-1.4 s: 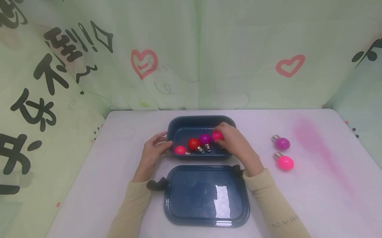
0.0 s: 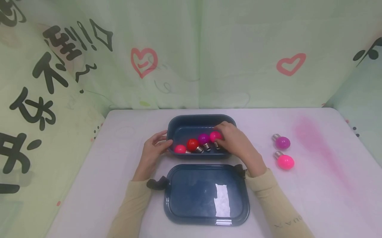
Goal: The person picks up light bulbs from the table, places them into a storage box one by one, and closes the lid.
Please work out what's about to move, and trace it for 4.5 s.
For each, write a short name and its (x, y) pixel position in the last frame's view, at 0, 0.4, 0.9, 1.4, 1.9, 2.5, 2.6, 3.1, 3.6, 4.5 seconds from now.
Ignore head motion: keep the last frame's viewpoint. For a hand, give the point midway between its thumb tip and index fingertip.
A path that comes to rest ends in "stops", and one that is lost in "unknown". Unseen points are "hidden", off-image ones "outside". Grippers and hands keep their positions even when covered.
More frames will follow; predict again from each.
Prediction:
purple light bulb: (282, 142) (282, 142) (282, 142) (282, 142) (282, 142) (282, 142) (282, 142) (279, 140) (279, 138) (258, 132)
right hand: (220, 135) (226, 133) (234, 133) (248, 132) (260, 132) (272, 134) (274, 135) (280, 140) (278, 140) (258, 132)

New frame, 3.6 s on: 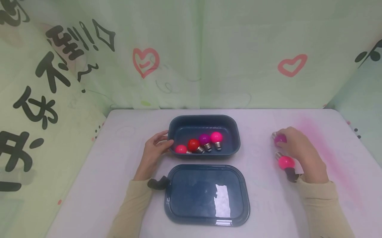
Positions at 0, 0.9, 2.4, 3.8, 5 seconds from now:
purple light bulb: (280, 139) (260, 132) (216, 128) (208, 131) (214, 127)
right hand: (279, 141) (259, 132) (219, 129) (211, 131) (221, 131)

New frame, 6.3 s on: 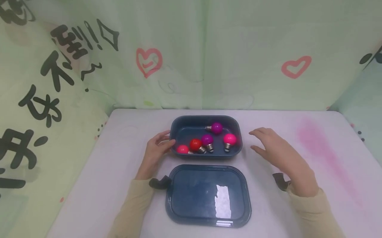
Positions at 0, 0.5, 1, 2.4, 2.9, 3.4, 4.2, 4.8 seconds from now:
pink light bulb: (287, 164) (287, 164) (287, 164) (279, 152) (270, 144) (258, 139) (237, 134) (227, 135)
right hand: (255, 142) (266, 146) (276, 154) (276, 153) (266, 144) (255, 140) (238, 134) (227, 134)

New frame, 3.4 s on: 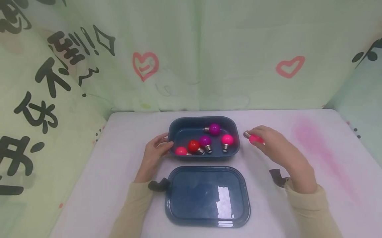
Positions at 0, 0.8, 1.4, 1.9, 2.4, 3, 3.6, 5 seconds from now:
pink light bulb: (255, 139) (234, 134) (224, 135) (217, 136) (215, 136) stops
left hand: (177, 138) (177, 137) (177, 137) (177, 138) (177, 137) (177, 137) (177, 138) (168, 159)
right hand: (253, 140) (235, 134) (225, 134) (218, 135) (215, 136) (214, 138) (220, 138) (250, 156)

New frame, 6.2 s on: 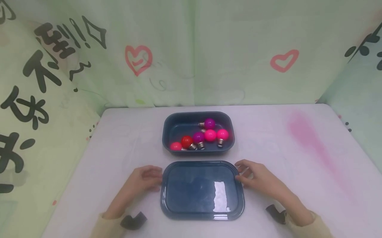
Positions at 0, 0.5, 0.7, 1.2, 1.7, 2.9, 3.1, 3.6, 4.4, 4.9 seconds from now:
blue storage box lid: (202, 190) (203, 190) (203, 189) (203, 184) (201, 178) (202, 154) (201, 150) (201, 143) (200, 128) (200, 126)
left hand: (168, 173) (169, 175) (169, 175) (167, 171) (164, 166) (162, 146) (160, 141) (160, 135) (158, 126) (156, 123)
right hand: (239, 172) (241, 173) (241, 171) (242, 166) (242, 159) (246, 139) (248, 135) (249, 129) (252, 123) (253, 120)

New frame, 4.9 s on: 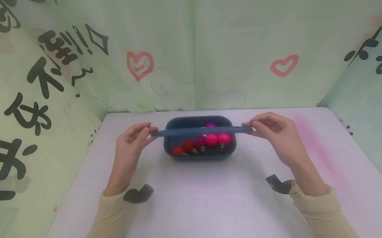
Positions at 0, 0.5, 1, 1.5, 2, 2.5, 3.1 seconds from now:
left hand: (158, 127) (165, 131) (167, 135) (169, 135) stops
right hand: (254, 124) (250, 125) (245, 125) (240, 128) (240, 127) (236, 127) (236, 127)

